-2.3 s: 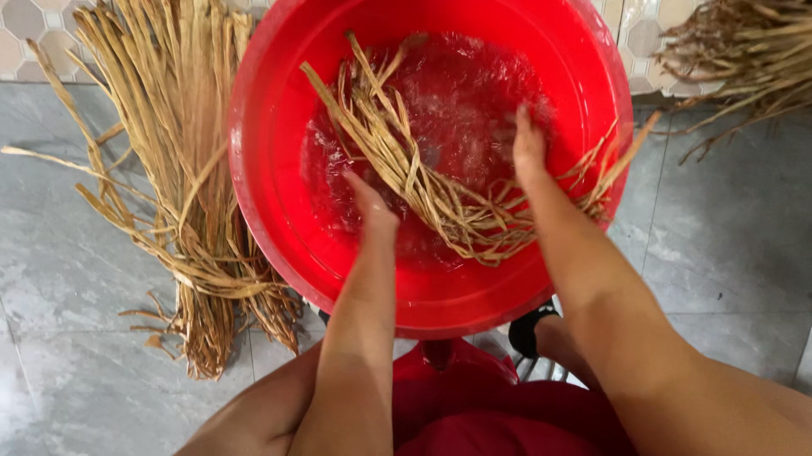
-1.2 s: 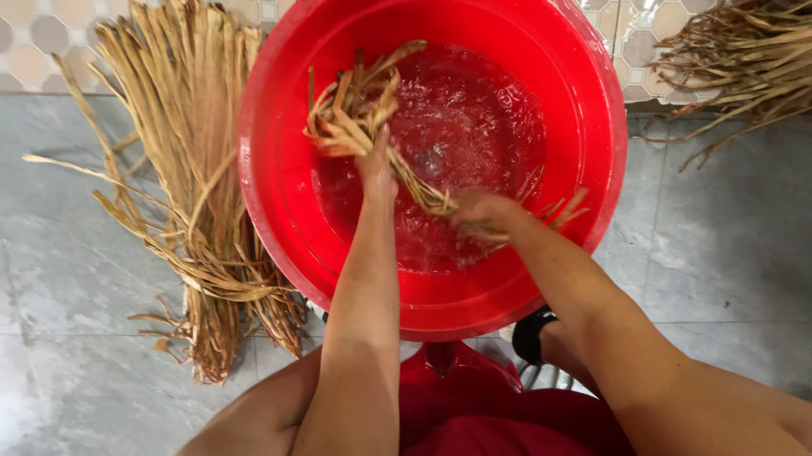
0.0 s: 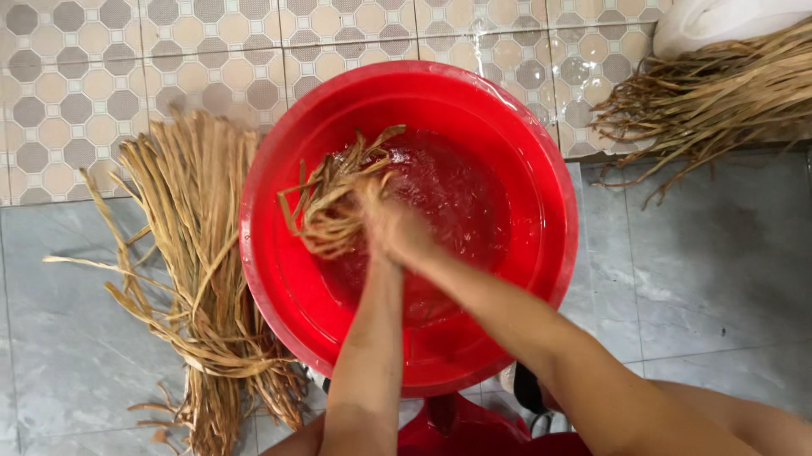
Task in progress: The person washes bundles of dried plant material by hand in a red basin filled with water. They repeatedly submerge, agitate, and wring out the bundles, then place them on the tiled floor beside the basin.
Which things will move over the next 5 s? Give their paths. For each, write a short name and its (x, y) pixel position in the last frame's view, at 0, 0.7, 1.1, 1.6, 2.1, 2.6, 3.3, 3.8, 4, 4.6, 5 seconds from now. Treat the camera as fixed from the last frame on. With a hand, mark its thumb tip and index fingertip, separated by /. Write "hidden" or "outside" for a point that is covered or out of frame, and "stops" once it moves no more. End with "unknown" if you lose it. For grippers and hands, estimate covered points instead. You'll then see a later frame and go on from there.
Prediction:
bundle of dried plant stalks: (349, 196) (341, 191) (381, 210) (335, 193) (375, 213) (367, 193) (435, 158) (485, 204) (445, 219) (390, 189) (478, 215)
left hand: (390, 201)/(397, 196) (367, 199)/(380, 184) (408, 214)/(405, 218) (375, 205)/(360, 204) (390, 229)/(387, 232) (398, 202)/(374, 190) (376, 206)/(379, 211) (359, 201)/(433, 158) (317, 158)/(356, 150) (462, 220)/(429, 144) (502, 258)/(450, 149)
right hand: (369, 216)/(368, 201) (357, 231)/(362, 219) (442, 189)/(460, 179) (338, 247)/(339, 228) (471, 197)/(476, 190) (397, 245)/(388, 224) (485, 152)/(505, 146) (555, 198)/(567, 164) (541, 239)/(514, 195) (538, 147)/(472, 104) (476, 184)/(465, 114)

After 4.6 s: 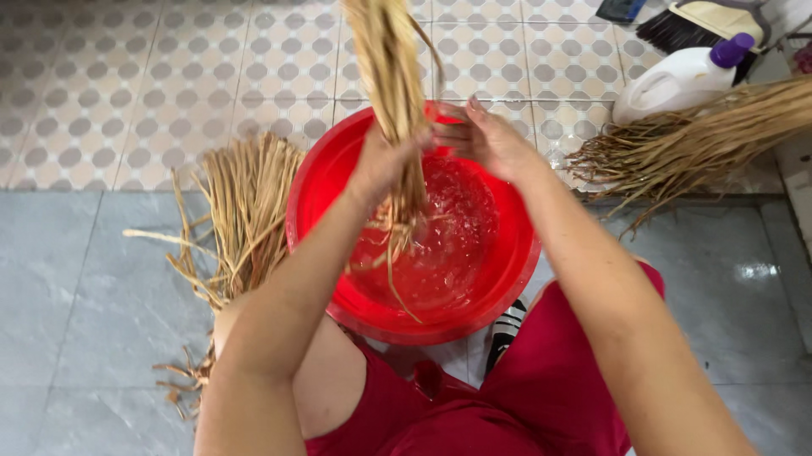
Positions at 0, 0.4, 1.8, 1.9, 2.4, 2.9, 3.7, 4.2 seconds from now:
bundle of dried plant stalks: (397, 114) (436, 132) (428, 147) (433, 141) (441, 144) (435, 149) (432, 151) (439, 145)
left hand: (429, 135)/(419, 115) (448, 152)/(430, 126) (433, 156)/(435, 136) (437, 168)/(440, 149) (439, 185)/(441, 169) (433, 169)/(435, 151) (433, 164)/(432, 151) (443, 169)/(442, 153)
right hand: (465, 109)/(443, 111) (435, 116)/(433, 94) (515, 74)/(503, 77) (521, 62)/(513, 54) (528, 64)/(499, 72) (516, 66)/(498, 71) (508, 78)/(503, 51) (469, 96)/(466, 97)

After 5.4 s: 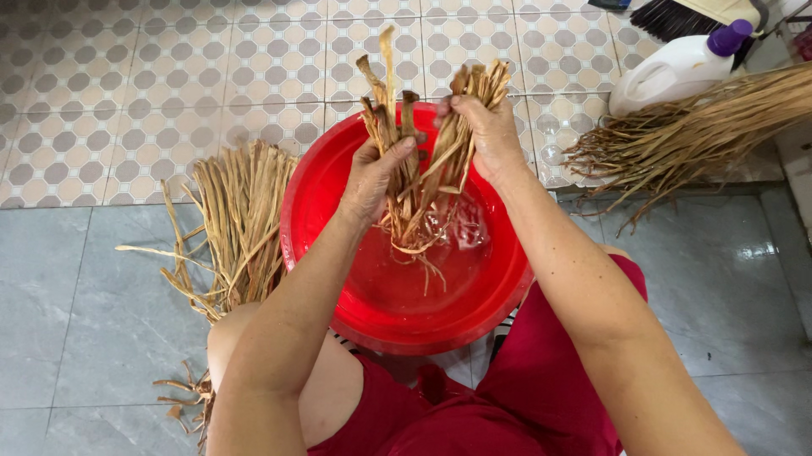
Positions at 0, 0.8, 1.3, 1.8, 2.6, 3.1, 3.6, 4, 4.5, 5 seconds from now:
bundle of dried plant stalks: (425, 165) (428, 158) (425, 169) (410, 174) (384, 137) (304, 136) (295, 153) (368, 198) (364, 194) (335, 123)
left hand: (409, 143)/(410, 135) (422, 160)/(436, 159) (393, 133)/(402, 127) (386, 117)/(391, 101) (388, 78)/(392, 87) unknown
right hand: (451, 100)/(447, 96) (477, 78)/(465, 75) (432, 106)/(434, 93) (406, 149)/(404, 137) (407, 129)/(388, 69) (395, 199)/(389, 189) (469, 222)/(459, 214) (440, 289)/(439, 285) (462, 162)/(457, 170) (465, 95)/(455, 108)

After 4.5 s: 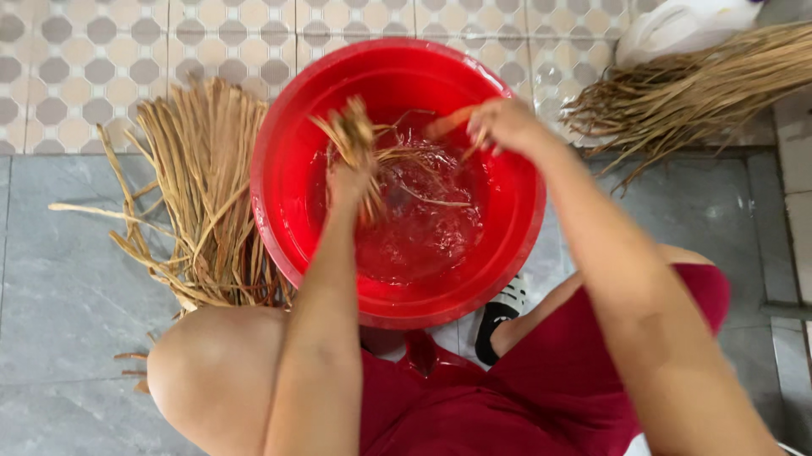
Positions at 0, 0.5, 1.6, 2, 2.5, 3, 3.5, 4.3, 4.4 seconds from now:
bundle of dried plant stalks: (362, 152) (341, 71) (335, 70) (402, 63) (377, 118) (307, 97) (386, 183) (355, 117) (379, 132)
left hand: (370, 154)/(359, 179) (376, 29)/(369, 32) (368, 52)/(366, 50) (434, 37)/(427, 19) (349, 1)/(351, 27) (224, 34)/(231, 25) (400, 176)/(403, 183) (344, 118)/(342, 116) (378, 174)/(362, 173)
right hand: (477, 120)/(470, 130) (500, 43)/(484, 58) (509, 51)/(505, 45) (442, 58)/outside (369, 159)/(369, 132) (428, 185)/(453, 142) (414, 143)/(408, 140) (459, 161)/(459, 163) (451, 210)/(448, 209)

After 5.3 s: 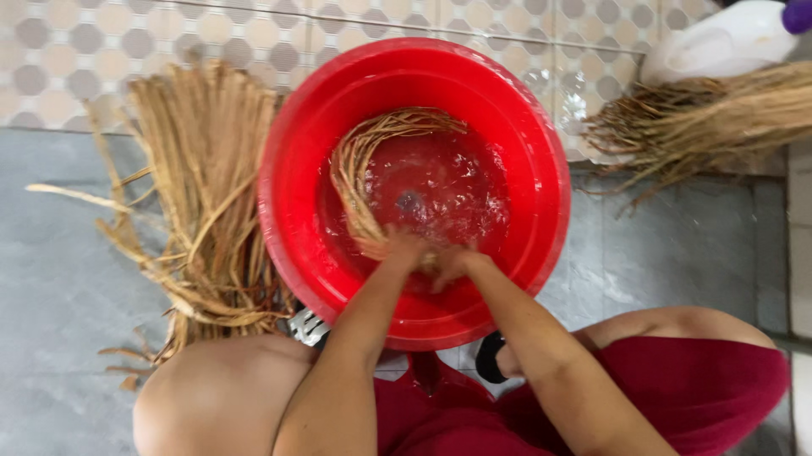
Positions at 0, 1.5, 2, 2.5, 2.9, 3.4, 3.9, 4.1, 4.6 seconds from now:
bundle of dried plant stalks: (349, 177) outside (620, 179) (574, 151) stops
bundle of dried plant stalks: hidden hidden hidden hidden hidden (161, 233) (174, 229) (165, 224) (89, 213)
right hand: (437, 297)/(440, 275) (787, 141)/(771, 168) (566, 270)/(567, 274) (600, 237)/(589, 232) (489, 155)/(480, 124) (471, 173)/(468, 151) (462, 185)/(457, 163) stops

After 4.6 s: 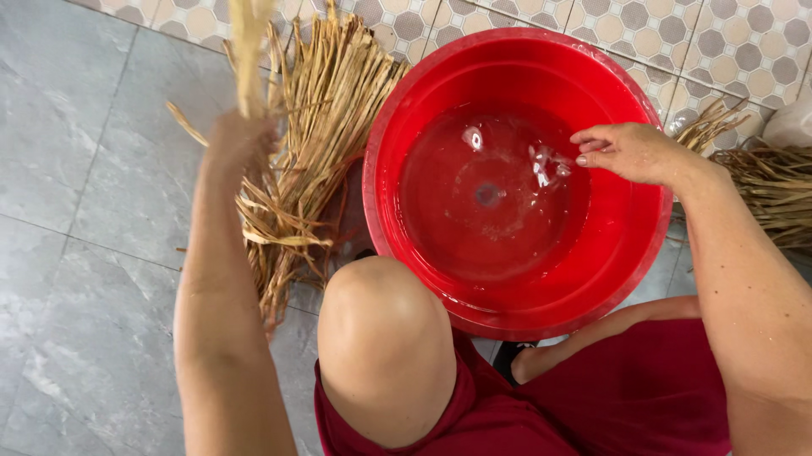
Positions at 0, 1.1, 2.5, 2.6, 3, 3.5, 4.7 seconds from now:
bundle of dried plant stalks: (251, 108) (580, 92) (490, 260) (492, 254) (489, 261) (587, 247) (546, 257)
left hand: (272, 121)/(268, 120) outside (493, 220)/(455, 202) (487, 229)/(456, 217) (489, 216)/(445, 220) (511, 163)/(515, 163) (411, 181)/(433, 182)
right hand: (580, 160)/(575, 141) (580, 143)/(647, 15) (513, 275)/(508, 266) (523, 264)/(525, 260) (507, 280)/(499, 263) (580, 251)/(570, 247) (465, 179)/(467, 176)

